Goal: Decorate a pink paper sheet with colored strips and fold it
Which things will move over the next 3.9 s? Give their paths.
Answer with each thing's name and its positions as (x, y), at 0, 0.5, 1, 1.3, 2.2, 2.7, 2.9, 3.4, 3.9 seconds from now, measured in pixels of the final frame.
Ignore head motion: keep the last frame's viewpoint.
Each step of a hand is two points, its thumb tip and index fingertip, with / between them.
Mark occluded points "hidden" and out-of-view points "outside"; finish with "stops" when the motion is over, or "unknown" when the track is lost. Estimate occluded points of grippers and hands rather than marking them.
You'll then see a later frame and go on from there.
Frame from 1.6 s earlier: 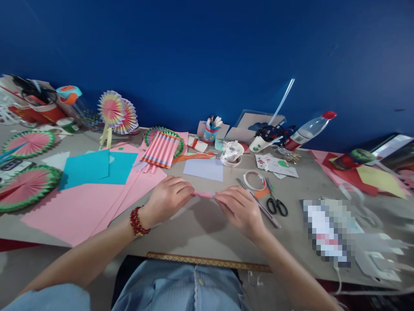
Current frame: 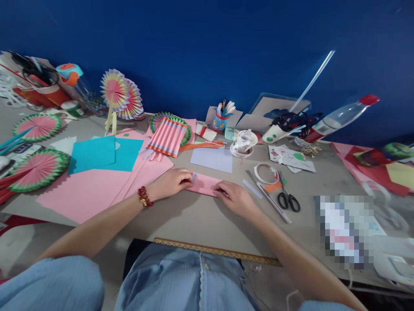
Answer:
right hand: (216, 192)/(215, 193) (218, 191)/(216, 193) (217, 190)/(215, 192) (217, 190)/(215, 191) (217, 190)/(215, 191) (224, 191)/(222, 193) stops

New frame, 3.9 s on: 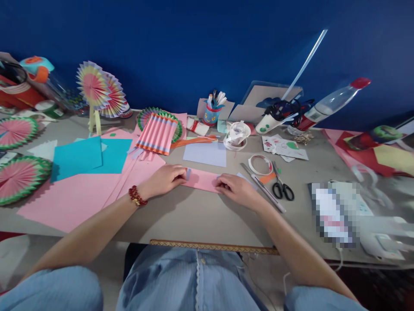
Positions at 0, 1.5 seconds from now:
left hand: (187, 179)/(183, 182) (180, 183)/(205, 187)
right hand: (220, 187)/(217, 189) (222, 191)/(205, 188)

